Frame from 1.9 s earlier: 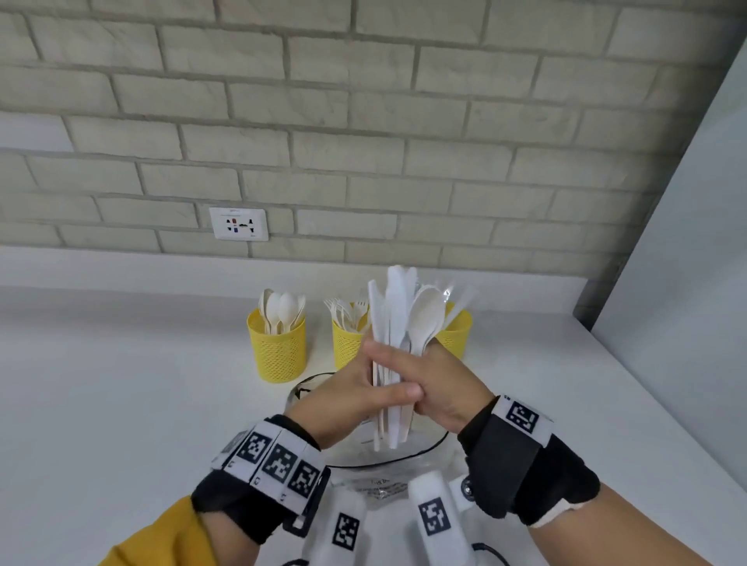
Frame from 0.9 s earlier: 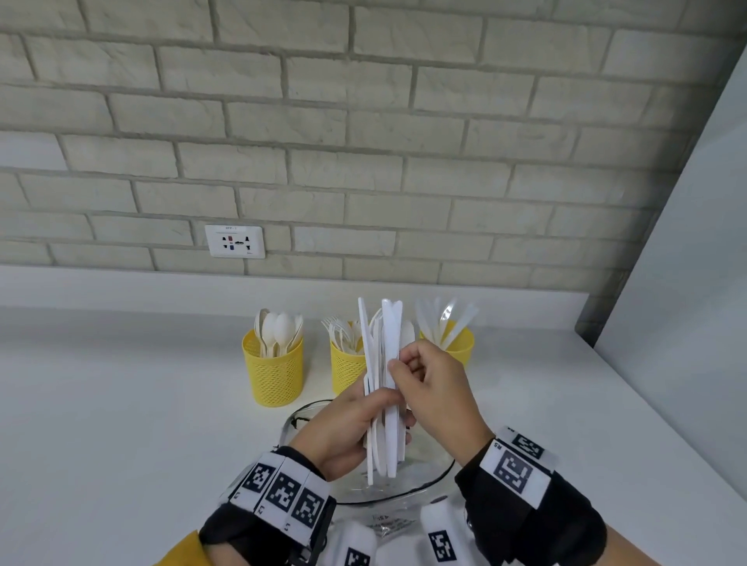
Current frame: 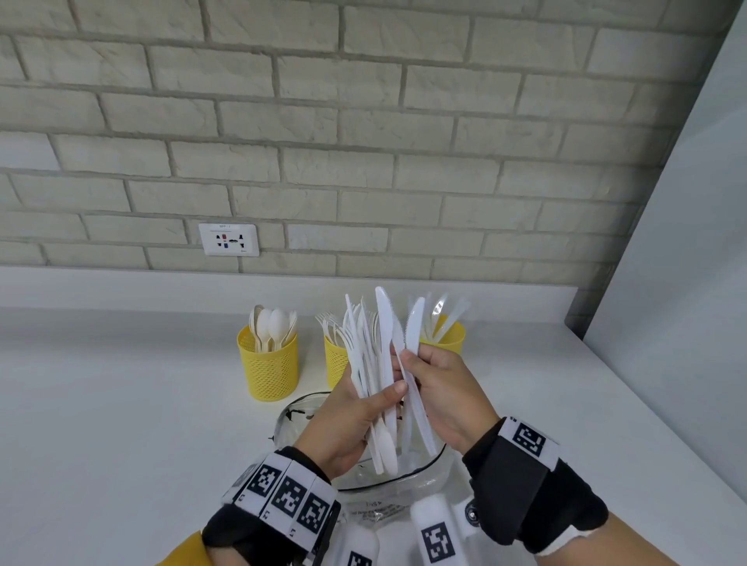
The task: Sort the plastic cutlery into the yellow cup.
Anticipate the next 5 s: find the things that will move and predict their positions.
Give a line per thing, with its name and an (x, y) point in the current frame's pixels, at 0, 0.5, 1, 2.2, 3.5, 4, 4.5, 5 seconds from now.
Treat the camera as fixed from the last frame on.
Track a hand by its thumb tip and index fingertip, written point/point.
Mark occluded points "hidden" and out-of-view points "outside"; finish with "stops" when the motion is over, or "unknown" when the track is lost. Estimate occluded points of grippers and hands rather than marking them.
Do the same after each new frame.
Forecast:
bundle of mixed white plastic cutlery: (371, 383) (377, 390) (376, 394) (364, 371) (349, 366) (371, 368) (365, 375) (363, 358)
bunch of white plastic knives: (416, 373) (426, 358) (421, 379) (431, 349) (432, 327) (403, 318) (456, 319) (440, 331)
left hand: (408, 387)/(406, 354) (399, 369)/(412, 386) (400, 383)/(414, 373) (392, 363)/(395, 356) (373, 345)/(363, 325) (396, 374)/(365, 317) (392, 361)/(396, 358) (387, 337)/(394, 333)
right hand: (403, 350)/(380, 355) (395, 331)/(403, 334) (396, 358)/(403, 372) (406, 320)/(415, 349) (422, 295)/(410, 309) (380, 333)/(387, 339) (435, 294)/(434, 306) (401, 345)/(423, 340)

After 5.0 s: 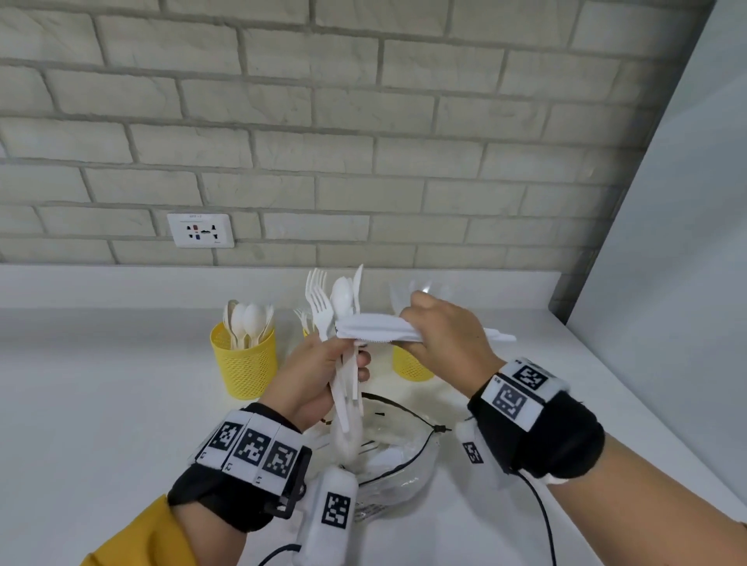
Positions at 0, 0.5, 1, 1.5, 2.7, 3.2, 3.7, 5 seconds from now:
bundle of mixed white plastic cutlery: (341, 354) (319, 326) (324, 323) (330, 331) (321, 327) (328, 327) (333, 344) hidden
bunch of white plastic knives: (414, 329) (445, 278) (416, 312) stops
bunch of white plastic spoons: hidden hidden hidden hidden (381, 301) (376, 306) (378, 322) (451, 288)
left hand: (366, 331)/(374, 327) (332, 295)/(337, 302) (342, 303)/(350, 303) (351, 310)/(359, 310) (355, 324)/(363, 316) (348, 308)/(367, 316) (347, 325)/(365, 339) (362, 290)/(323, 261)
right hand: (381, 339)/(405, 332) (432, 259)/(428, 276) (377, 280)/(375, 275) (368, 323)/(365, 315) (337, 310)/(351, 293) (350, 304)/(347, 323) (351, 322)/(349, 338) (427, 282)/(424, 282)

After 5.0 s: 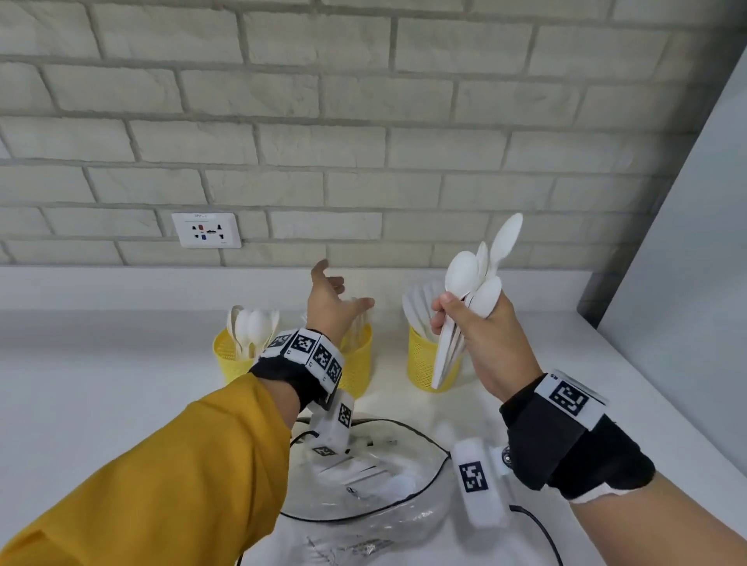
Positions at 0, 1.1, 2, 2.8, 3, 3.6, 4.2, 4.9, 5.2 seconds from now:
bunch of white plastic spoons: (472, 299) hidden (246, 339) stops
clear plastic bag with black zipper: (362, 488) (362, 488) (362, 488) (346, 496) (347, 504) (348, 510) (347, 522) (352, 500) (359, 496)
large bundle of mixed white plastic cutlery: hidden hidden hidden hidden (334, 490) (337, 498) (340, 508) (333, 466) (348, 491)

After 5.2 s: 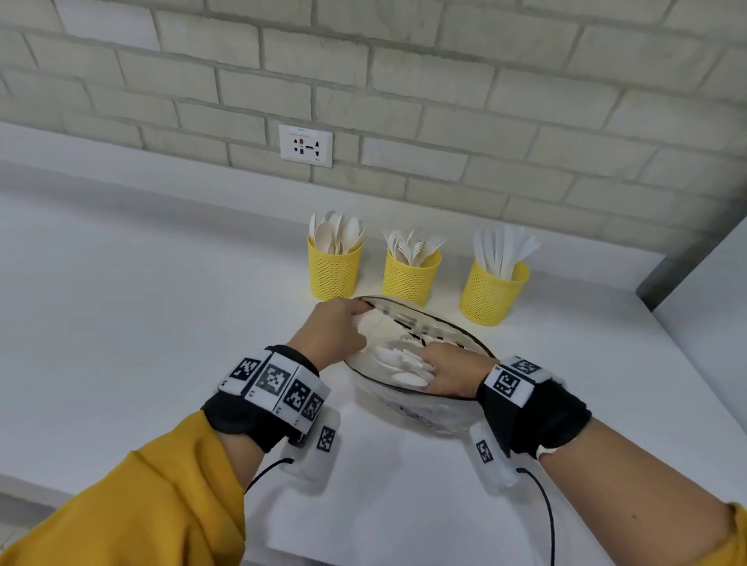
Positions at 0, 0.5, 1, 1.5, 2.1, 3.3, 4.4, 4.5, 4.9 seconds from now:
clear plastic bag with black zipper: (418, 368) (415, 374) (425, 381) stops
large bundle of mixed white plastic cutlery: (409, 364) (459, 302) (453, 309) (486, 259) (420, 254) (399, 251) (398, 248) (402, 246) (397, 255)
white plastic knife: hidden hidden hidden hidden hidden (463, 242) (528, 241) (515, 254) hidden
left hand: (355, 334)/(372, 305) (353, 357)/(362, 336) (418, 314)/(429, 306) (493, 264)/(483, 244) (466, 245)/(472, 256) (429, 232)/(432, 235) (414, 249)/(433, 230) (419, 251)/(440, 232) (410, 253)/(429, 228)
right hand: (400, 387)/(415, 384) (432, 308)/(426, 297) (428, 310)/(429, 294) (458, 243)/(447, 241) (461, 239)/(467, 228) (426, 254)/(437, 252) (571, 196)/(567, 193) (534, 221)/(530, 221) (528, 178)/(515, 185)

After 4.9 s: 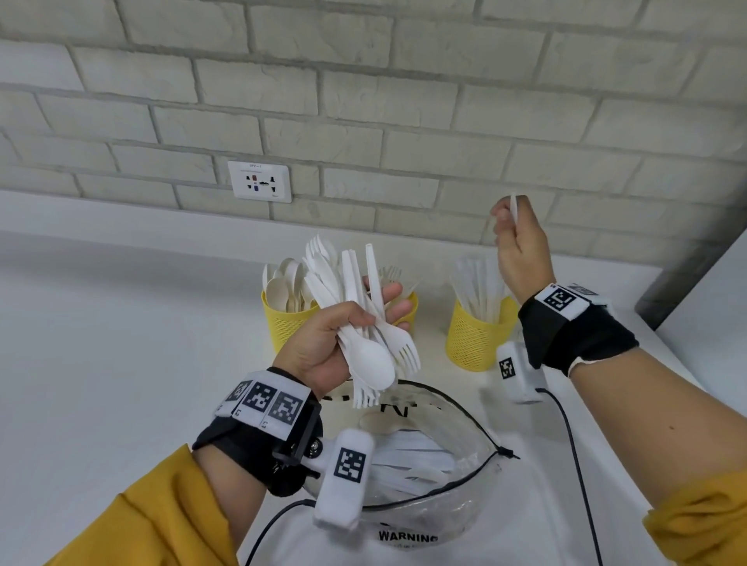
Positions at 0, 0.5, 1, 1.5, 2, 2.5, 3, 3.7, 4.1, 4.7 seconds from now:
large bundle of mixed white plastic cutlery: (357, 321) (351, 310) (353, 315) (350, 304) (346, 301) (377, 301) (381, 306) (382, 288) (382, 289) (339, 285)
white plastic knife: hidden hidden hidden (393, 314) (509, 243) hidden hidden hidden hidden hidden
bunch of white plastic forks: hidden hidden hidden hidden hidden hidden (397, 200) (407, 185) (484, 135) (455, 308)
left hand: (372, 321)/(395, 283) (369, 303)/(371, 261) (383, 307)/(392, 283) (367, 291)/(368, 276) (365, 288)/(365, 275) (415, 305)/(409, 295) (413, 319)/(408, 311) (392, 295)/(383, 277) (392, 296)/(388, 271) (372, 272)/(369, 254)
right hand: (506, 211)/(492, 219) (422, 264)/(416, 262) (392, 316)/(404, 334) (416, 320)/(415, 319) (507, 251)/(509, 259) (409, 246)/(398, 246) (404, 170)/(402, 188) (377, 178)/(408, 211) (482, 53)/(456, 114) (398, 321)/(418, 335)

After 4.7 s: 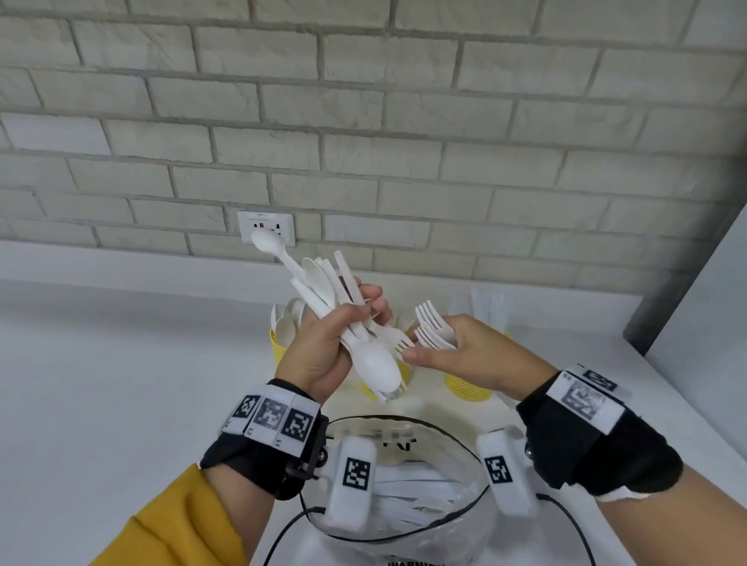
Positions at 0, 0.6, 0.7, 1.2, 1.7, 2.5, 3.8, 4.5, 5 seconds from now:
large bundle of mixed white plastic cutlery: (345, 321) (333, 319) (335, 316) (347, 331) (374, 338) (368, 330) (376, 382) (374, 343) (369, 349)
bunch of white plastic forks: (449, 338) (492, 313) (501, 311) (522, 242) (471, 252) (425, 313) (465, 340) (479, 307) (420, 343)
left hand: (374, 309)/(372, 293) (368, 311)/(357, 290) (365, 305)/(360, 293) (374, 321)/(380, 319) (401, 331)/(408, 339) (384, 302)/(402, 313) (406, 387)/(411, 377) (404, 355)/(407, 376) (396, 362)/(406, 384)
right hand: (400, 353)/(418, 365) (456, 296)/(471, 316) (468, 289)/(488, 307) (510, 205)/(522, 212) (416, 217)/(422, 211) (383, 293)/(385, 318) (415, 366)/(381, 302) (440, 251)/(441, 270) (380, 316)/(381, 316)

